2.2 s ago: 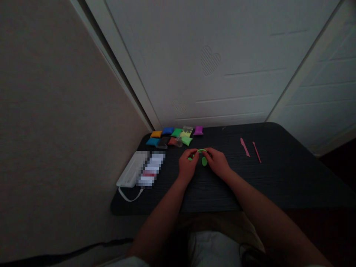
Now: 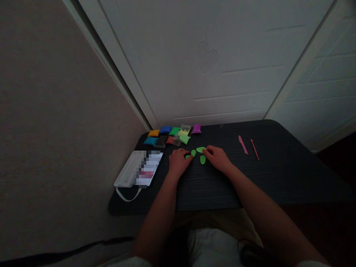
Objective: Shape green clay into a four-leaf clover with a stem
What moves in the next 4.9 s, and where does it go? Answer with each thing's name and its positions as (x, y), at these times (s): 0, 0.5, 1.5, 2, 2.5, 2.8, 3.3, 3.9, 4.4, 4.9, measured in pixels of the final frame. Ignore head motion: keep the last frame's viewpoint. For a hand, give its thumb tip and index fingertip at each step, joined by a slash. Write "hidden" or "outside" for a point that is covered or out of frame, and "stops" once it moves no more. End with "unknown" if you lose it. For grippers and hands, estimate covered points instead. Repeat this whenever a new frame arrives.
green clay leaf: (203, 159) (203, 159) (203, 159) (203, 159) (203, 159) (202, 160) (199, 152) (198, 153) stops
left hand: (192, 156)/(190, 154) (189, 150)/(187, 145) (195, 154)/(193, 149) (195, 154)/(193, 149) (196, 155)/(193, 148) (191, 150)/(188, 145) (194, 151)/(190, 147) (192, 150)/(188, 147) stops
right hand: (204, 150)/(206, 155) (204, 150)/(206, 155) (202, 153)/(204, 158) (202, 153)/(204, 157) (202, 151)/(203, 156) (202, 157)/(201, 155) (200, 151)/(203, 151) (198, 155)/(202, 152) (198, 159)/(198, 150) (197, 157)/(198, 151)

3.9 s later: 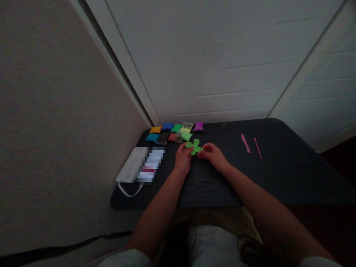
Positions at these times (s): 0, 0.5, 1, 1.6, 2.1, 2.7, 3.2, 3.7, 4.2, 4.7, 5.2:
green clay clover: (193, 147) (192, 145) (191, 146) (196, 153) stops
green clay leaf: (200, 150) (198, 150) (198, 149) (206, 142) (201, 149) (200, 150) (199, 149) (199, 148) (199, 151) stops
left hand: (193, 147)/(190, 144) (192, 147)/(188, 143) (191, 146)/(188, 143) (194, 155)/(197, 148) (199, 150)/(199, 148) (197, 148)/(198, 148) (197, 149)/(198, 147) (198, 148)/(198, 146) (196, 150)/(197, 148) (196, 151)/(197, 149) (197, 152)/(199, 150)
right hand: (200, 152)/(204, 149) (199, 156)/(200, 147) (199, 154)/(199, 148) (210, 143)/(207, 138) (205, 149)/(200, 145) (205, 147)/(202, 146) (204, 148)/(203, 148) (204, 148)/(202, 149) (202, 150)/(201, 150) (202, 152)/(201, 151) (203, 153)/(202, 153)

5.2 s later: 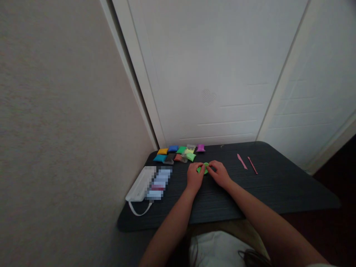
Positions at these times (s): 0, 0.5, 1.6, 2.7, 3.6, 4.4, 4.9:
green clay leaf: (206, 167) (205, 166) (205, 183) (206, 185) stops
left hand: (204, 166)/(205, 166) (203, 164)/(204, 164) (203, 183)/(204, 181) (205, 184)/(205, 181) stops
right hand: (208, 168)/(208, 169) (208, 166)/(207, 168) (209, 184)/(207, 186) (209, 184)/(207, 184) stops

